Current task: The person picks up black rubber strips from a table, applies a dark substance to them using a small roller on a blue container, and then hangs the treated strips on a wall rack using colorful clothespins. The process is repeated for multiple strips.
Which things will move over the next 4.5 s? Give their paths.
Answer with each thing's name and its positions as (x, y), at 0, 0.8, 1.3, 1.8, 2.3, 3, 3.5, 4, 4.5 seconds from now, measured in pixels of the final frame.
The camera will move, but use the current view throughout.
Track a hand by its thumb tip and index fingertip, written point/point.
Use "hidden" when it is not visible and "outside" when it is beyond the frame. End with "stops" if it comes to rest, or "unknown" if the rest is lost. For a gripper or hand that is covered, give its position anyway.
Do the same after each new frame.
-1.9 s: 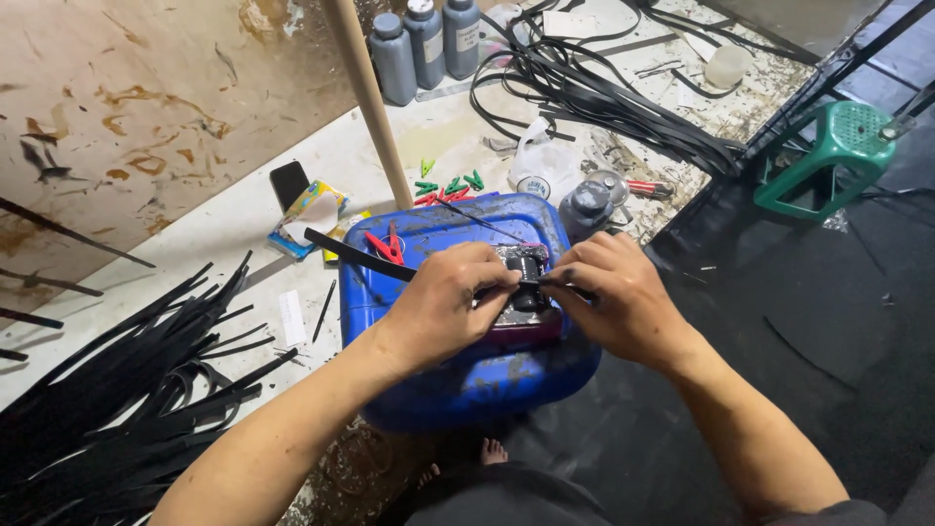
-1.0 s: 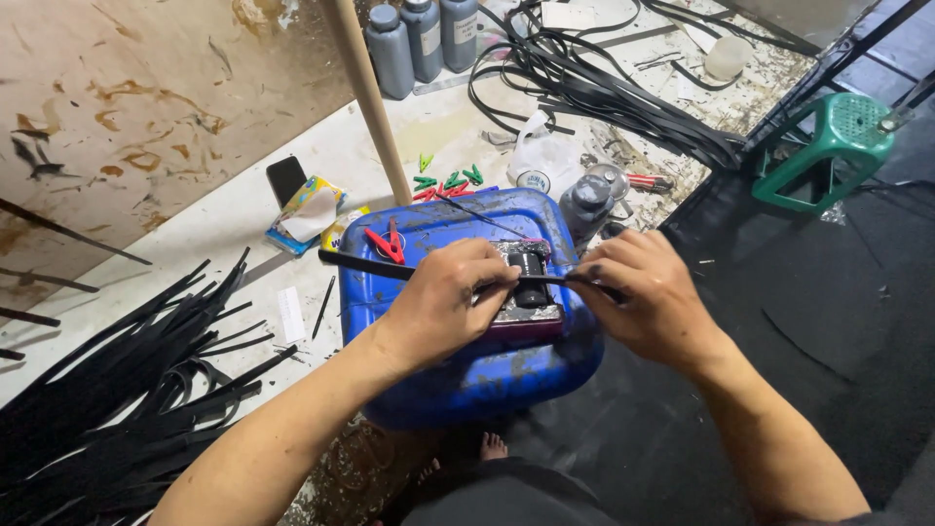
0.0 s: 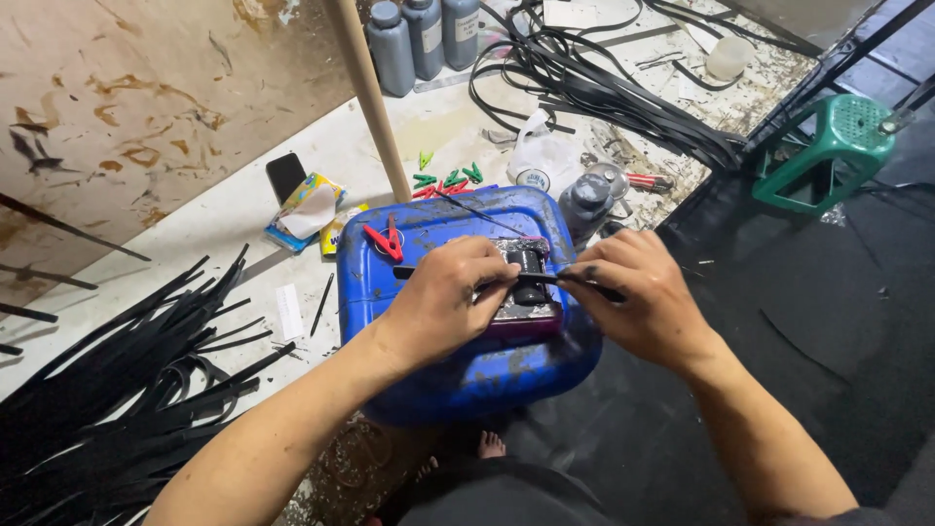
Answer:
black rubber strip: (541, 276) (532, 276) (567, 280) (584, 277) (585, 265) (584, 264) (654, 290) (626, 395) outside
left hand: (509, 278)/(514, 284) (510, 283)/(517, 285) (537, 275)/(531, 285) (538, 273)/(544, 277) (552, 266)/(566, 266) (562, 267)/(571, 265) (623, 283)/(622, 276) (650, 417)/(623, 445) outside
right hand: (562, 279)/(571, 280) (545, 277)/(558, 279) (581, 281)/(588, 278) (608, 276)/(626, 276) (625, 250)/(643, 276) (621, 258)/(637, 282) (671, 301)/(686, 307) (648, 421)/(652, 413) outside

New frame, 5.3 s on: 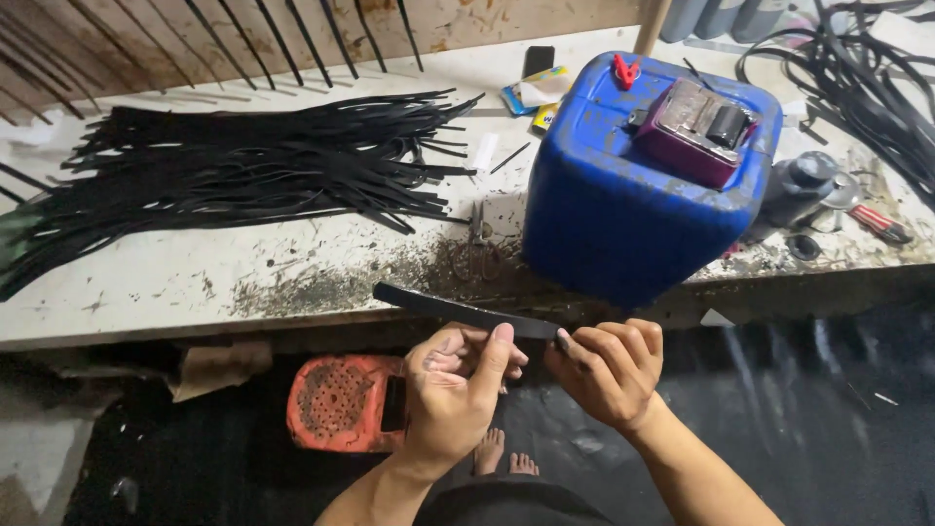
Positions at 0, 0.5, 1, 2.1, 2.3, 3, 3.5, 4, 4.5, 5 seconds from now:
black rubber strip: (489, 320) (464, 347) (429, 389) (359, 362) (381, 330) (587, 252) (623, 210) (618, 179) (614, 171) (602, 176)
thin dark applicator stick: (700, 76) (700, 76) (700, 76) (700, 76) (700, 76) (700, 76) (721, 84) (759, 60) (719, 179) (690, 193)
left hand: (510, 329)/(513, 356) (503, 371)/(513, 393) (462, 409)/(468, 426) (320, 367)/(346, 368) (341, 327)/(372, 339) (581, 256)/(585, 271) (615, 214)/(627, 222) (604, 162)/(617, 166) (603, 143)/(617, 173) (591, 143)/(606, 173)
right hand: (552, 334)/(565, 343) (549, 411)/(541, 416) (520, 387)/(520, 412) (461, 391)/(453, 394) (479, 387)/(469, 388) (637, 397)/(606, 404) (731, 93)/(741, 96) (753, 67)/(757, 65) (727, 187)/(717, 181) (688, 200)/(685, 191)

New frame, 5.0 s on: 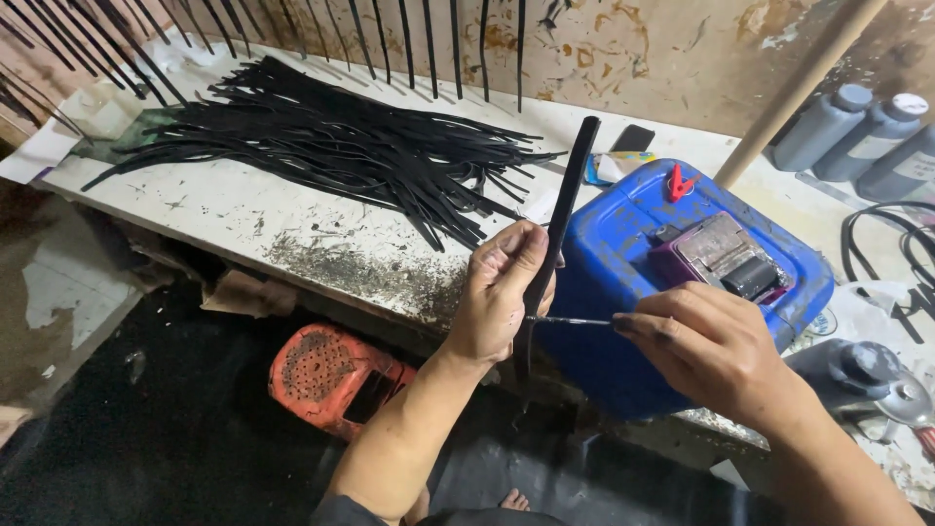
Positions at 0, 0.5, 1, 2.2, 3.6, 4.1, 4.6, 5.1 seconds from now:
black rubber strip: (545, 270) (533, 270) (523, 283) (456, 271) (229, 386) (251, 390) (278, 393) (294, 396)
thin dark applicator stick: (592, 321) (575, 314) (717, 267) (726, 212) hidden hidden hidden hidden
left hand: (542, 236)/(552, 269) (527, 231)/(539, 268) (523, 241)/(533, 275) (433, 246)/(460, 275) (223, 396)/(229, 402) (244, 401)/(247, 405) (278, 405)/(277, 411) (294, 408)/(295, 418)
right hand: (625, 329)/(624, 319) (608, 319)/(613, 317) (707, 273)/(726, 271) (496, 475)/(457, 459) (312, 397)/(309, 409) (323, 400)/(320, 410) (337, 400)/(339, 404) (342, 405)/(342, 427)

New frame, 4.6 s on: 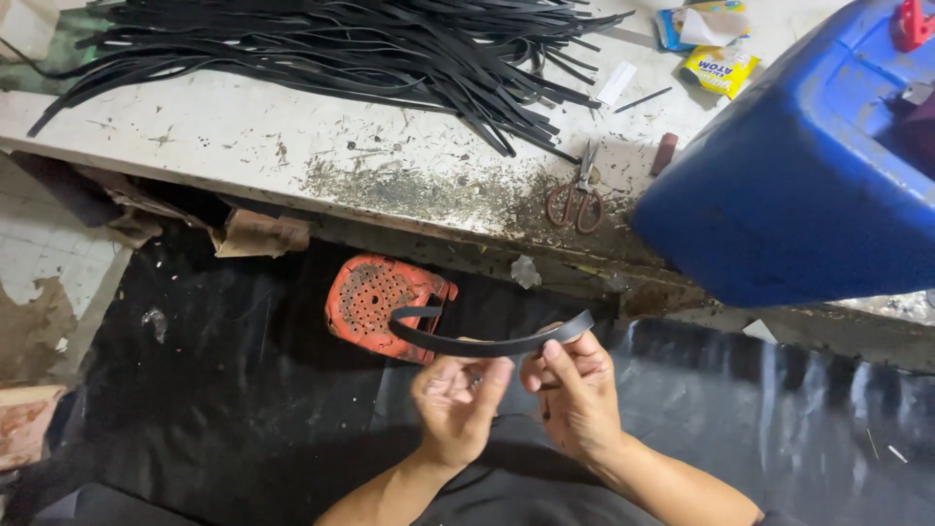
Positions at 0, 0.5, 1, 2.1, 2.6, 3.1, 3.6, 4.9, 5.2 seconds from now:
black rubber strip: (482, 348) (501, 348) (510, 356) (557, 362) (571, 358) (584, 358) (592, 356) (587, 356) (579, 348)
left hand: (501, 363)/(499, 369) (517, 363)/(516, 372) (510, 374)/(509, 382) (548, 371)/(557, 392) (556, 372)/(563, 390) (581, 373)/(588, 385) (587, 370)/(591, 363) (563, 361)/(565, 348) (561, 353)/(563, 344)
right hand: (551, 345)/(548, 347) (560, 349)/(562, 372) (575, 354)/(566, 359) (633, 349)/(624, 349) (644, 343)/(642, 351) (650, 342)/(644, 335) (649, 343)/(644, 341) (635, 353)/(631, 349) (633, 341)/(623, 340)

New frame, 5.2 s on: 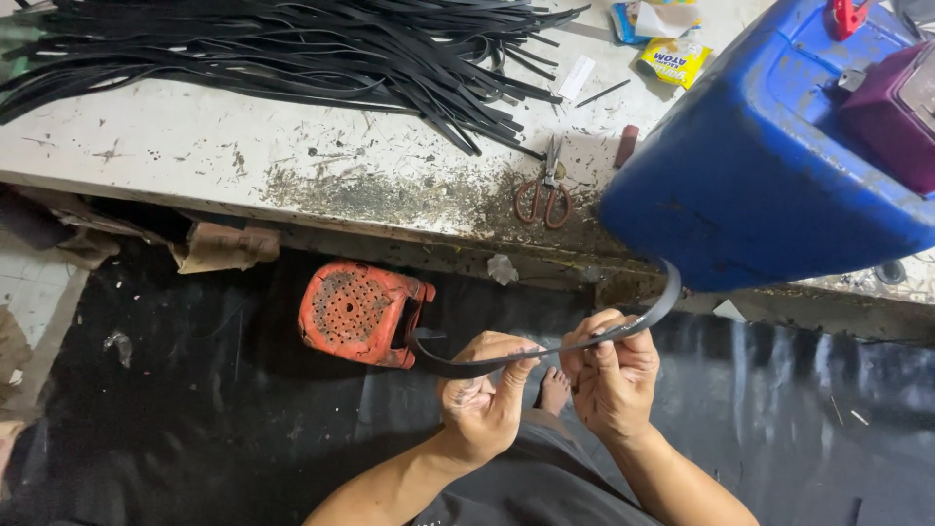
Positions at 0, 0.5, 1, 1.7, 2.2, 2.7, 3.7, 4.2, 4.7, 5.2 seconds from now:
black rubber strip: (548, 352) (585, 334) (642, 318) (671, 317) (658, 335) (680, 329) (684, 308) (619, 305) (609, 309) (601, 312)
thin dark applicator stick: hidden hidden (933, 33) (933, 33) (916, 54) outside (713, 329) (641, 341) (627, 353) (611, 369)
left hand: (529, 359)/(531, 350) (582, 349)/(576, 329) (654, 324)/(654, 309) (676, 313)/(675, 308) (651, 335)/(649, 328) (670, 327)/(670, 323) (686, 314)/(685, 296) (625, 312)/(619, 294) (610, 318)/(608, 293) (604, 305)/(610, 289)
right hand: (600, 341)/(591, 340) (632, 322)/(624, 320) (681, 311)/(654, 308) outside outside outside (729, 361)/(725, 357) (646, 363)/(677, 351) (636, 376)/(668, 376) (629, 392)/(637, 372)

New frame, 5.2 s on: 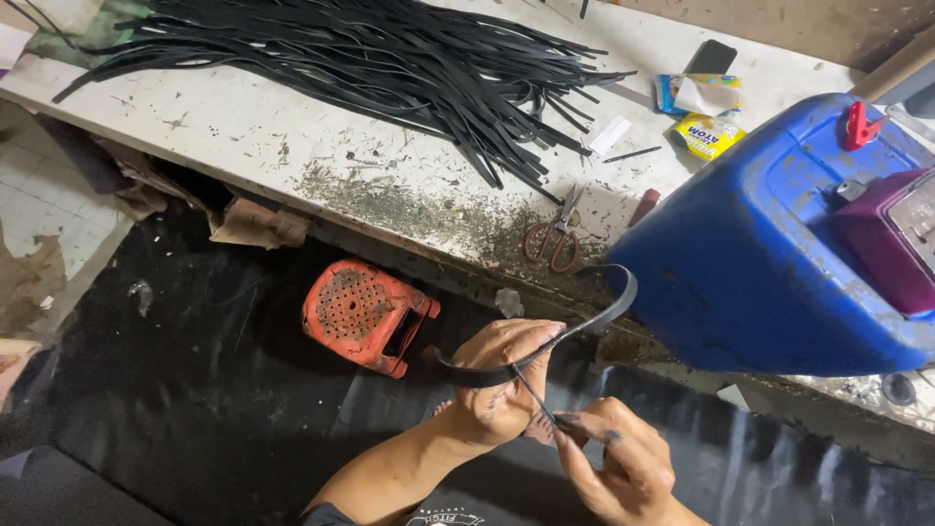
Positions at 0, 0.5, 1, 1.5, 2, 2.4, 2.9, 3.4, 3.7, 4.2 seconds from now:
black rubber strip: (541, 349) (549, 346) (565, 340) (548, 350) (543, 340) (540, 334) (487, 383) (510, 322) (525, 315) (552, 310)
thin dark applicator stick: (541, 405) (581, 382) (613, 369) outside outside outside hidden hidden hidden hidden
right hand: (558, 433)/(569, 416) (586, 414)/(606, 416) (611, 406)/(620, 395) outside outside (929, 278)/(900, 315) (625, 313)/(609, 342) (558, 304)/(556, 315) (541, 319)/(539, 321) (697, 270)/(702, 284)

